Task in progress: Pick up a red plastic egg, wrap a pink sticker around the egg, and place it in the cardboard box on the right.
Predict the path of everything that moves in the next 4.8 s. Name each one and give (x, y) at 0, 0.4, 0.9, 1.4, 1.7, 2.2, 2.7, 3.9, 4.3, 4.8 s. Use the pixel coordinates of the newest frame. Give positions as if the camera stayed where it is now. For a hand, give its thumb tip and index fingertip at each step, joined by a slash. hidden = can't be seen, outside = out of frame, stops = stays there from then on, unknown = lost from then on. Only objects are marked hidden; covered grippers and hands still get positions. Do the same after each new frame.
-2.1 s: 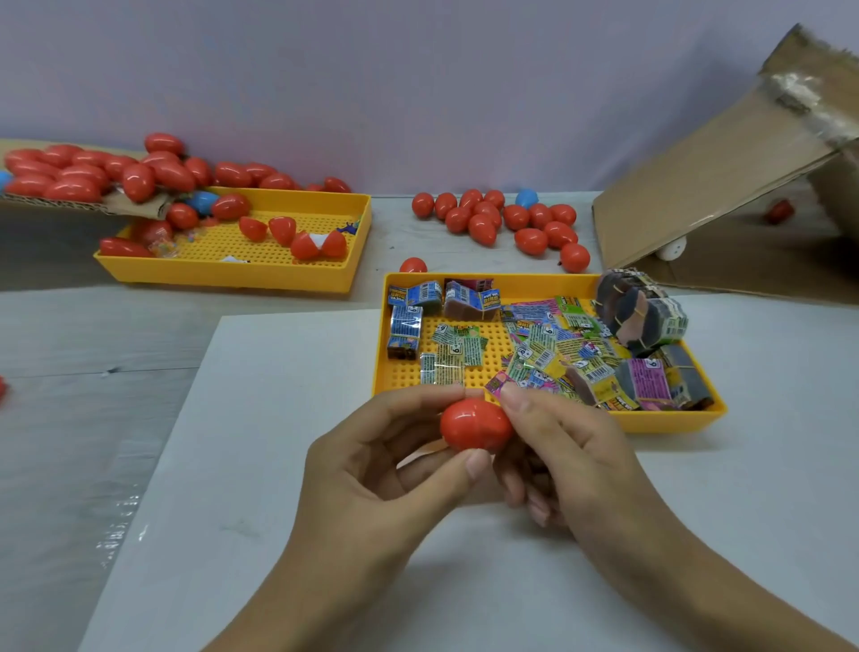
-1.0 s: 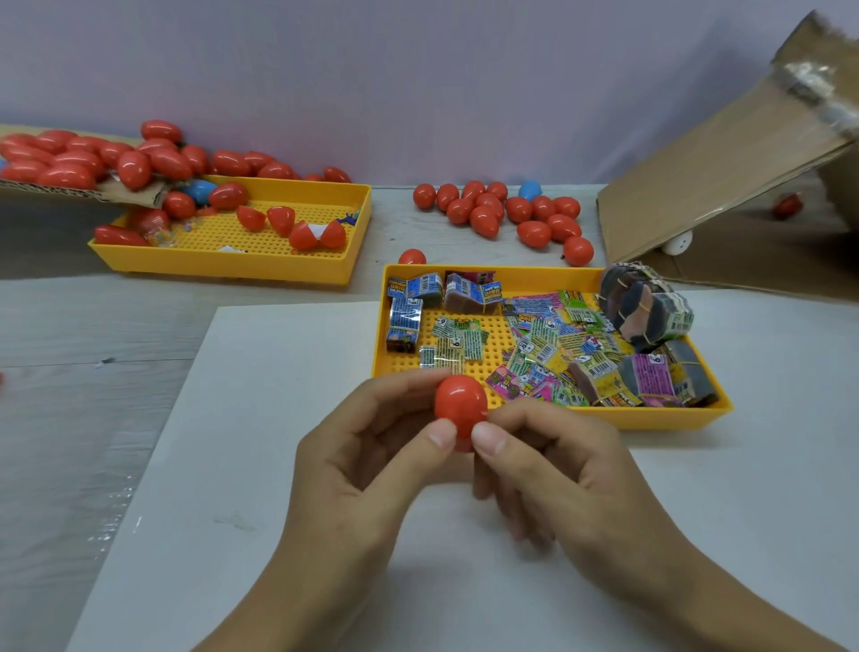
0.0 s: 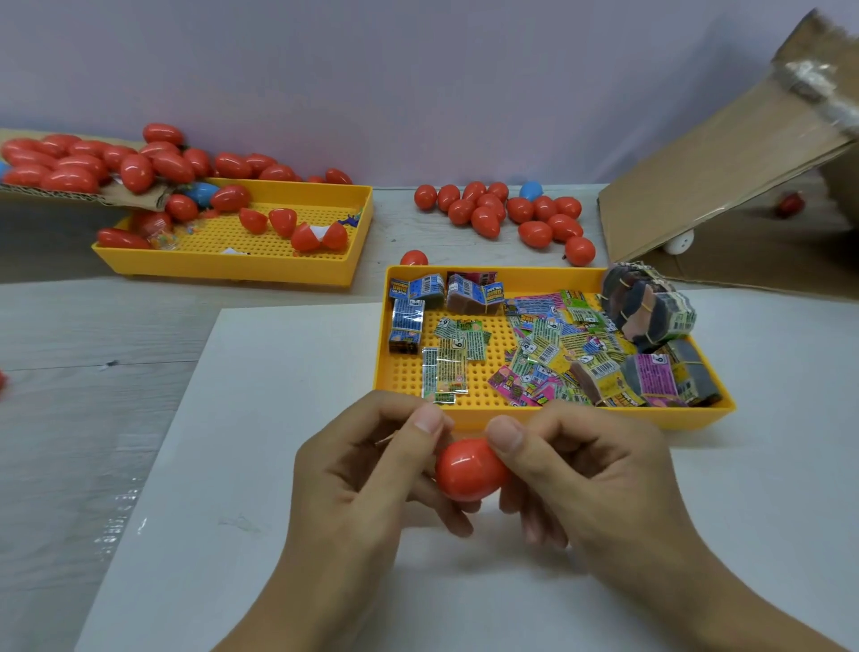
red plastic egg: (472, 469) (476, 442) (409, 389) (428, 417) (447, 450) (444, 464) (422, 458) (423, 460) (410, 455) (409, 461)
pink sticker sleeve: hidden hidden hidden hidden (517, 453) (519, 439) (489, 409) (485, 459) (470, 448) (471, 455)
green sticker sleeve: hidden hidden hidden hidden (489, 444) (517, 492) stops
pink sticker sleeve: hidden hidden hidden hidden (549, 454) (470, 498) stops
left hand: (434, 424)/(453, 440) (458, 433)/(467, 429) (375, 395)/(404, 358) (424, 419)/(433, 394) (420, 427)/(479, 431) (524, 474)/(503, 441) (484, 445)/(482, 451) (467, 460)/(490, 448) (474, 445)/(473, 439) (467, 448)/(468, 434)
right hand: (507, 434)/(513, 484) (504, 441)/(486, 421) (495, 435)/(503, 391) (521, 407)/(532, 381) (528, 419)/(515, 394) (505, 461)/(486, 434) (492, 468)/(496, 433) (496, 507)/(497, 504) (489, 491)/(488, 453) (483, 495)/(485, 470)

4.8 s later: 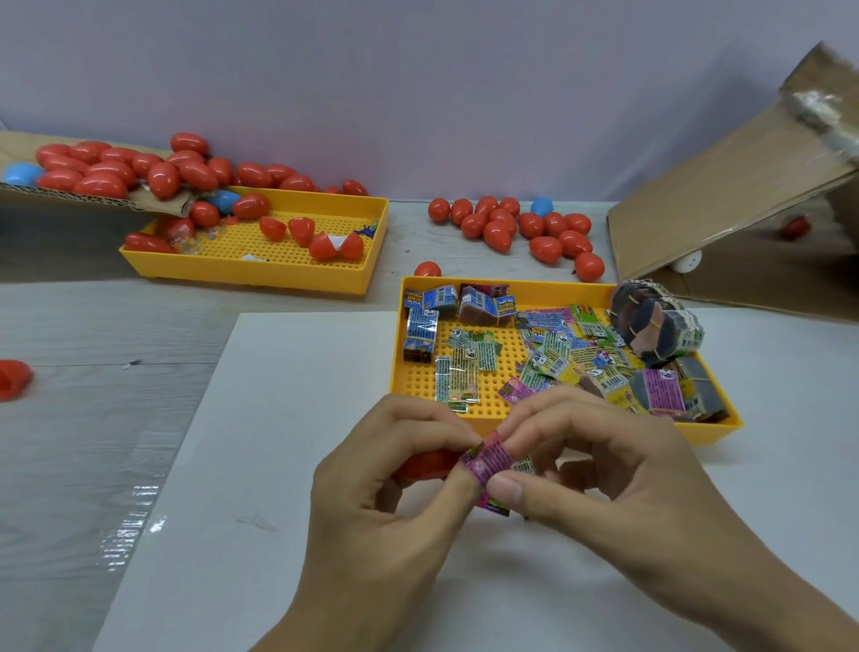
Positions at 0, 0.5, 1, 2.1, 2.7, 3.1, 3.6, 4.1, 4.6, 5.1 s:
red plastic egg: (427, 465) (441, 472) (434, 441) (470, 448) (478, 439) (497, 447) (501, 449) (510, 451) (515, 455) (516, 460)
pink sticker sleeve: (487, 461) (499, 486) (511, 448) (506, 439) (515, 448) (528, 462) (533, 457) (534, 462) stops
left hand: (483, 455)/(484, 441) (485, 463)/(498, 452) (472, 457)/(487, 391) (497, 468)/(492, 384) (487, 462)/(479, 394) (501, 469)/(500, 403) (509, 471)/(492, 398) (510, 481)/(501, 396) (515, 488)/(508, 381) (515, 489)/(518, 390)
right hand: (500, 500)/(500, 476) (516, 493)/(524, 526) (514, 453)/(510, 464) (499, 472)/(507, 468) (504, 439)/(525, 429) (532, 455)/(496, 449) (522, 424)/(481, 456) (527, 437)/(486, 453) (516, 427)/(483, 449) (527, 430)/(488, 454)

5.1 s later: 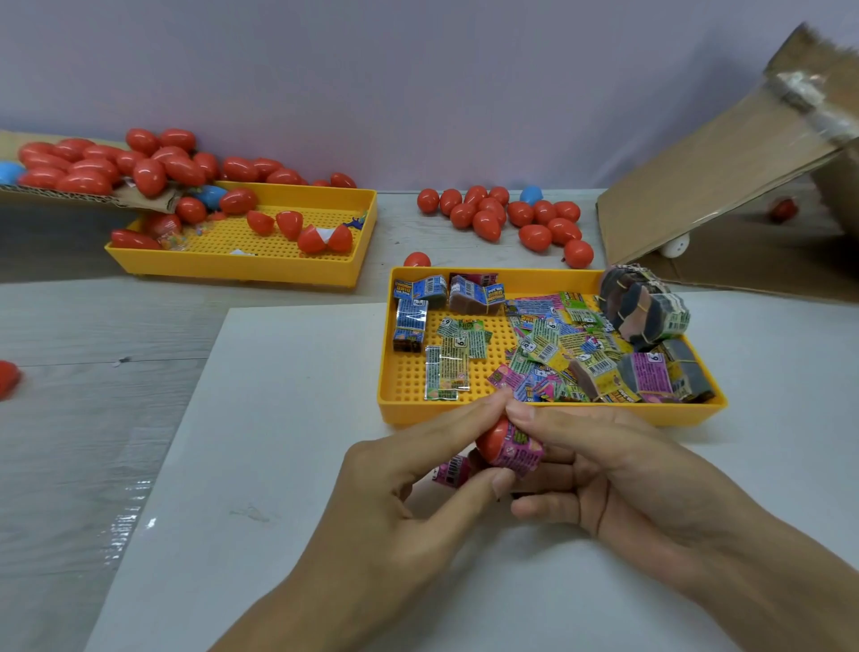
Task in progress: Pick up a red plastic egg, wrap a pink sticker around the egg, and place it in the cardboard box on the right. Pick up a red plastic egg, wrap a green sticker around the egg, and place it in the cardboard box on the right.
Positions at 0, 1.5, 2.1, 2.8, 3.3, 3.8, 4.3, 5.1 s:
red plastic egg: (503, 444) (693, 208) hidden hidden hidden hidden hidden hidden
pink sticker sleeve: (518, 449) (706, 207) hidden hidden hidden hidden hidden hidden
red plastic egg: (417, 261) (417, 261) (417, 261) (441, 263) (467, 266) (485, 415) (481, 407) (478, 434)
left hand: (503, 472)/(504, 374) (498, 457)/(477, 403) (476, 453)/(487, 445) (439, 257)/(414, 254) (511, 245)/(491, 222) (515, 433)/(500, 379) (484, 437)/(475, 373) (517, 466)/(483, 391)
right hand: (513, 413)/(476, 438) (705, 235)/(752, 188) (602, 322)/(572, 316) (463, 410)/(443, 419) (512, 368)/(479, 410) (522, 377)/(519, 464) (507, 387)/(497, 452) (496, 390)/(512, 480)

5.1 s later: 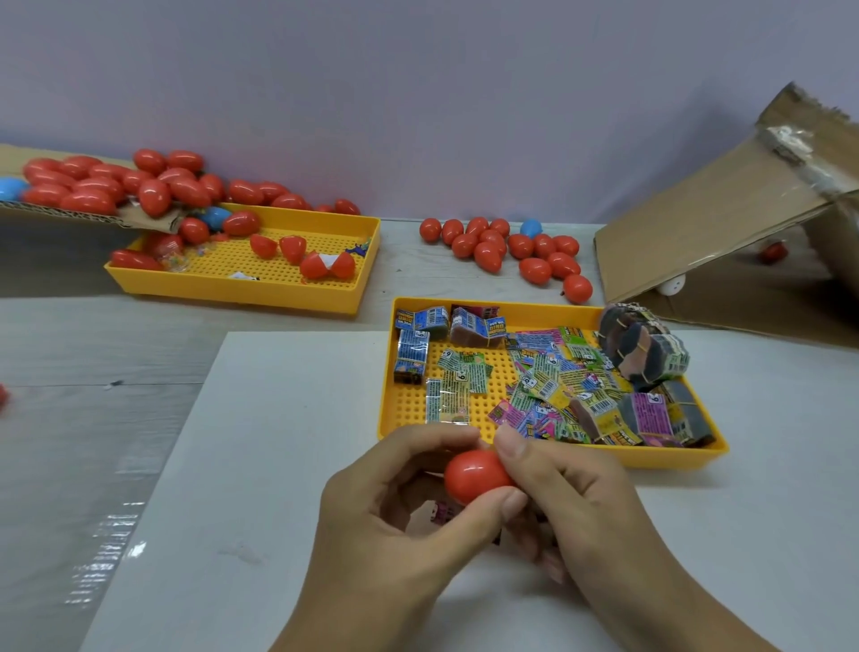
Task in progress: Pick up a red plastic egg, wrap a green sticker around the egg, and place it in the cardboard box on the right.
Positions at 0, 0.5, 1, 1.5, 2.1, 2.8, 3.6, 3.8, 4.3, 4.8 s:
red plastic egg: (481, 477) (478, 452) (471, 453) (440, 427) (445, 445) (429, 467) (441, 478) (445, 482) (441, 486) (449, 492)
green sticker sleeve: (531, 503) (531, 503) (531, 503) (531, 503) (528, 520) (520, 509) (478, 461) (480, 460) (498, 488) (482, 513)
left hand: (522, 515)/(488, 434) (457, 441)/(469, 435) (441, 447)/(472, 422) (413, 438)/(429, 377) (426, 445)/(450, 385) (448, 457)/(470, 449) (468, 450)/(488, 460) (474, 456)/(494, 462) (487, 472)/(493, 480) (466, 448)/(508, 471)
right hand: (502, 435)/(515, 527) (491, 488)/(473, 444) (476, 496)/(469, 429) (550, 461)/(536, 473) (516, 481)/(513, 481) (514, 467)/(509, 482) (528, 439)/(544, 531) (536, 444)/(492, 410) (519, 478)/(492, 454) (495, 505)/(465, 441)

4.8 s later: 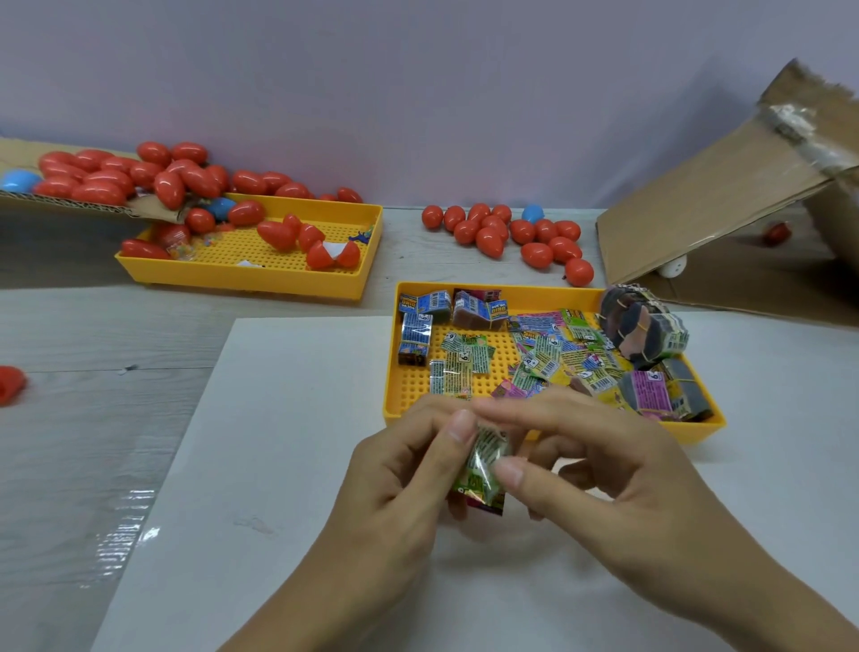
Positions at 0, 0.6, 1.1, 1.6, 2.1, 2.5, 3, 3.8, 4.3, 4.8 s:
red plastic egg: (453, 459) (463, 465) (456, 455) (443, 434) (439, 451) (444, 463) (444, 460) (438, 466) (447, 476) (447, 422)
green sticker sleeve: (482, 465) (499, 438) (497, 416) (517, 404) (495, 432) (501, 481) (494, 483) (507, 432) (519, 449) (503, 432)
left hand: (469, 419)/(509, 442) (487, 441)/(503, 454) (483, 437)/(499, 438) (477, 445)/(487, 405) (488, 443)/(491, 452) (479, 466)/(487, 484) (473, 462)/(491, 475) (505, 463)/(501, 465) (515, 481)/(506, 482) (487, 441)/(449, 387)
right hand: (497, 472)/(468, 411) (506, 425)/(510, 417) (495, 451)/(494, 442) (531, 429)/(512, 434) (536, 408)/(510, 461) (501, 500)/(462, 412) (491, 525)/(506, 510) (512, 456)/(509, 491) (515, 433)/(578, 474) (518, 450)/(503, 449)

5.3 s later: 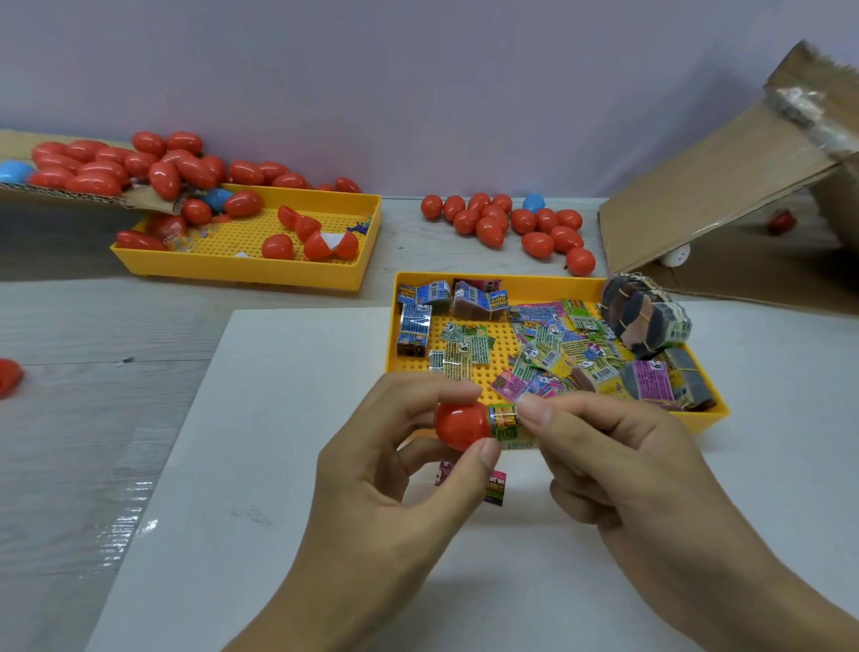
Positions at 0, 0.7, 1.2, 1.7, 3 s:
red plastic egg: (468, 423) (472, 426) (489, 428) (485, 422) (480, 430)
left hand: (494, 446)/(487, 390) (492, 452)/(479, 372) (500, 451)/(484, 386) (491, 444)/(472, 380) (491, 453)/(475, 383)
right hand: (526, 418)/(515, 457) (513, 412)/(495, 436) (495, 449)/(505, 435) (505, 418)/(519, 411) (531, 417)/(497, 441)

